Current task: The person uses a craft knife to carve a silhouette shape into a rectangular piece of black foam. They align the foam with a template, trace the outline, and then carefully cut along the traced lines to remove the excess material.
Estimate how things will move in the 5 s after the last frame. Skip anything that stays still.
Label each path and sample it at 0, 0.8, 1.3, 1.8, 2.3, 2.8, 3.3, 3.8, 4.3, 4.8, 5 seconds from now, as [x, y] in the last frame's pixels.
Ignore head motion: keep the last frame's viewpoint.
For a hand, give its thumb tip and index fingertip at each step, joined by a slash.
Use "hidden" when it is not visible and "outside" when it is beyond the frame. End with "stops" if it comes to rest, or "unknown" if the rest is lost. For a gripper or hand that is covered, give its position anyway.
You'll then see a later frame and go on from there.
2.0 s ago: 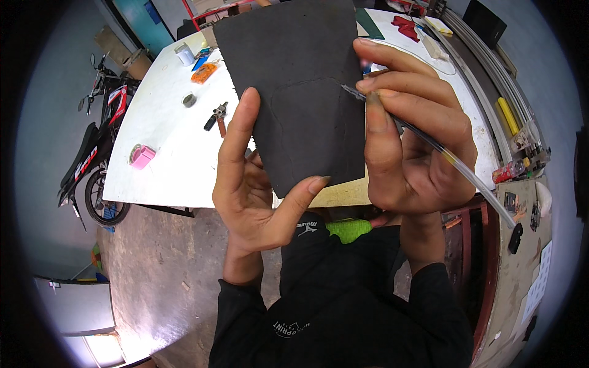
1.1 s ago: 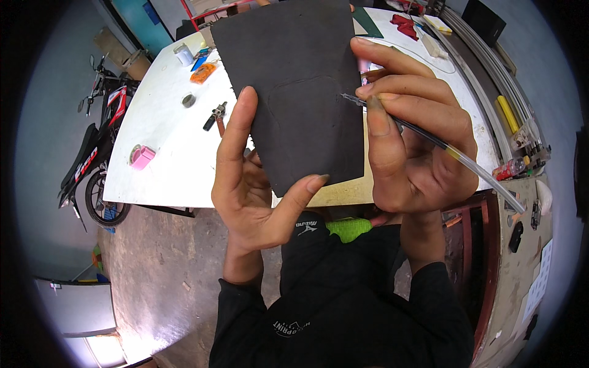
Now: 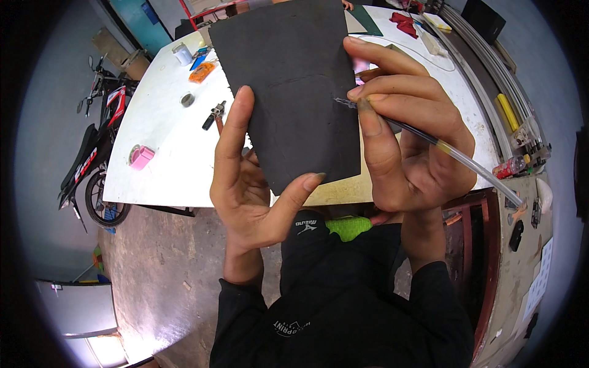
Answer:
black foam sheet: [291, 92] [291, 93] [291, 93] [294, 94] [290, 94] [310, 93] [304, 83] [311, 83] stops
clear ballpoint pen: [435, 143] [429, 128] [436, 140] [433, 140] [433, 152] [408, 169] [400, 187] [369, 187] [379, 176] [390, 170] [399, 166]
left hand: [317, 174]/[239, 92] [317, 173]/[242, 91] [317, 173]/[240, 90] [318, 173]/[243, 92] [315, 172]/[239, 91] [332, 182]/[264, 88] [320, 176]/[258, 93] [327, 185]/[269, 106] [327, 183]/[269, 104] [332, 180]/[269, 102] [334, 180]/[270, 100]
right hand: [370, 109]/[369, 95] [364, 93]/[366, 79] [370, 105]/[370, 91] [369, 108]/[368, 95] [368, 125]/[366, 114] [349, 130]/[355, 116] [352, 150]/[375, 124] [326, 147]/[342, 131] [334, 134]/[353, 122] [341, 127]/[365, 111] [348, 120]/[373, 106]

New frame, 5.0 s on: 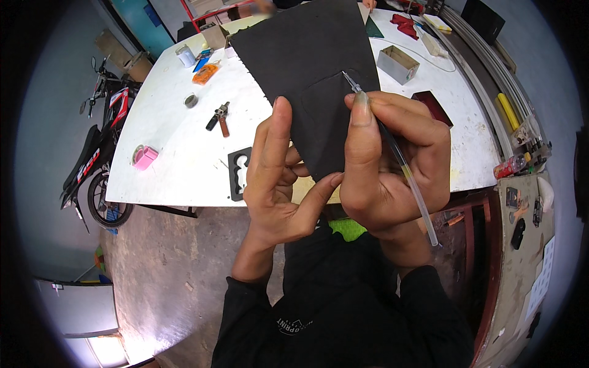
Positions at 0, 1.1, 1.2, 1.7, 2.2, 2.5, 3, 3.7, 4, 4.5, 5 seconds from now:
black foam sheet: [316, 77] [316, 77] [316, 76] [319, 77] [316, 76] [316, 76] [315, 76] [316, 79] [316, 79] [319, 80] [308, 93]
clear ballpoint pen: [399, 155] [369, 168] [370, 169] [378, 175] [378, 181] [376, 184] [379, 189] [379, 201] [380, 203] [386, 209] [451, 190]
left hand: [336, 174]/[275, 95] [331, 175]/[273, 96] [332, 175]/[274, 95] [333, 170]/[279, 90] [335, 169]/[277, 87] [332, 169]/[275, 88] [330, 168]/[274, 85] [324, 172]/[272, 85] [324, 172]/[272, 85] [326, 171]/[275, 86] [338, 171]/[267, 97]
right hand: [349, 113]/[372, 98] [330, 137]/[337, 124] [331, 137]/[337, 124] [341, 141]/[348, 132] [342, 148]/[350, 143] [338, 154]/[349, 150] [341, 162]/[352, 158] [342, 179]/[351, 173] [346, 180]/[354, 178] [351, 187]/[362, 183] [431, 172]/[444, 148]

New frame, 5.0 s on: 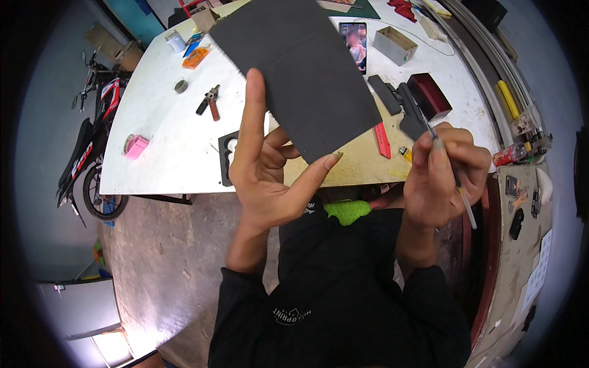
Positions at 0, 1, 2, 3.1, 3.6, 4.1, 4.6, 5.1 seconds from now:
black foam sheet: [296, 69] [303, 141] [312, 174] [307, 158] stops
clear ballpoint pen: [455, 177] [397, 131] [370, 159] [332, 179] [345, 173] [339, 191] stops
black foam cutout template: [228, 156] [228, 156] [228, 156] [237, 140] [286, 116] [297, 125] [289, 129] [291, 129]
left hand: [330, 153]/[250, 74] [262, 153]/[233, 119] [295, 188]/[279, 166] [234, 176]/[225, 171] [306, 183]/[287, 170] [307, 195]/[293, 174] [307, 192]/[296, 172] [309, 192]/[297, 172]
right hand: [433, 155]/[448, 130] [354, 114]/[363, 92] [346, 149]/[350, 129] [309, 188]/[327, 153] [327, 172]/[333, 151] [327, 188]/[333, 165] [333, 186]/[334, 165] [334, 187]/[335, 164]

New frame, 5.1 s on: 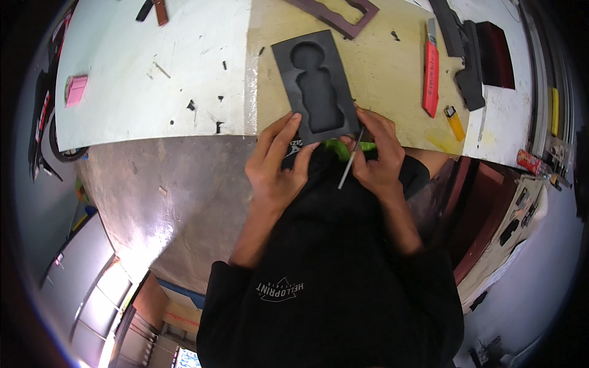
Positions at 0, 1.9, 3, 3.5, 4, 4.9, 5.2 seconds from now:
clear ballpoint pen: [352, 156] [375, 149] [343, 124] [341, 126] [352, 124] [397, 85] [383, 72]
black foam cutout template: [315, 87] [313, 88] [306, 86] [303, 83] [309, 86] stops
left hand: [309, 141]/[296, 113] [302, 123]/[286, 105] [288, 119]/[272, 101] [283, 126]/[262, 96] [298, 120]/[285, 66] [287, 99]/[290, 81] [282, 103]/[284, 90]
right hand: [349, 137]/[360, 109] [353, 115]/[359, 103] [338, 107]/[345, 81] [337, 109]/[347, 78] [343, 111]/[348, 79] [362, 79]/[363, 67] [358, 72]/[357, 61]

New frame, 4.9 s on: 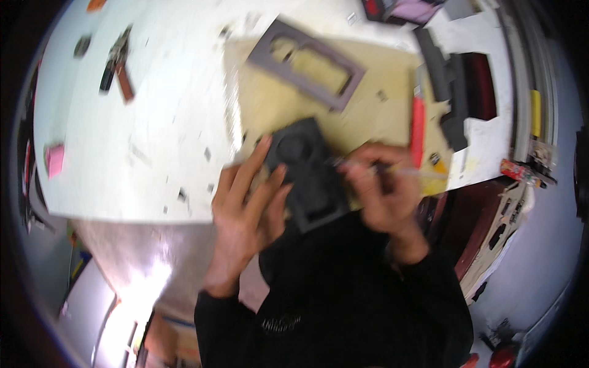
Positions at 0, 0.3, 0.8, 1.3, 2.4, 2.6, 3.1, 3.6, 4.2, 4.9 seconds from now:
clear ballpoint pen: [387, 170] [383, 158] [363, 133] [309, 129] [311, 167] [309, 183] [278, 204] [290, 150] [273, 135] [269, 204]
left hand: [277, 185]/[279, 170] [274, 189]/[275, 180] [276, 194]/[278, 180] [283, 191]/[280, 179] [278, 187]/[284, 177] [278, 187]/[284, 179] [275, 189]/[282, 179] [284, 186]/[306, 168] [287, 185]/[321, 160] [293, 189]/[311, 166]
right hand: [352, 167]/[352, 153] [349, 166]/[347, 153] [346, 159]/[347, 146] [298, 156]/[305, 148] [316, 160]/[318, 144] [320, 168]/[320, 153] [299, 176]/[308, 168] [328, 126]/[333, 123] [301, 131]/[310, 128] [312, 169]/[293, 157]

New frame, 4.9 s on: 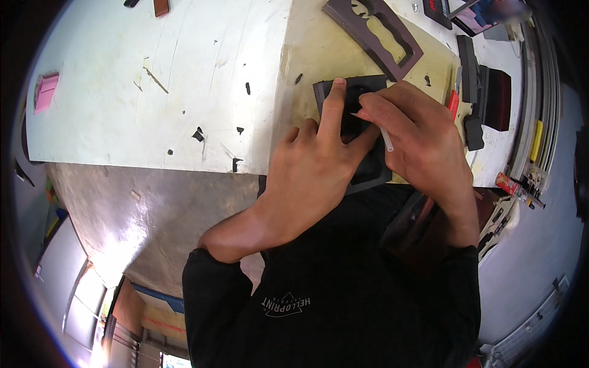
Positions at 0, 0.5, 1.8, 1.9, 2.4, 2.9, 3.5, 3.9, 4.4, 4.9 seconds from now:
black foam sheet: [355, 132] [355, 132] [355, 132] [355, 132] [370, 126] [443, 190] [466, 257] [473, 263] [469, 253] [468, 249]
clear ballpoint pen: [384, 133] [449, 145] [435, 145] [435, 145] [435, 145] [410, 123] [506, 291] [483, 336] [483, 332] [483, 325]
black foam cutout template: [355, 135] [358, 134] [191, 115] [189, 120] stops
left hand: [338, 146]/[363, 125] [326, 139]/[361, 107] [209, 115]/[189, 89] [262, 140]/[250, 117] [337, 170]/[327, 134] [377, 234]/[381, 199] [411, 284]/[446, 250] [415, 292]/[451, 262] [415, 284]/[451, 247] [414, 280]/[449, 242]
right hand: [377, 124]/[369, 105] [449, 128]/[435, 133] [410, 115]/[414, 132] [407, 124]/[411, 133] [404, 152]/[408, 141] [401, 124]/[405, 126] [499, 280]/[506, 267] [471, 313]/[488, 315] [471, 307]/[486, 307] [473, 299]/[486, 298]

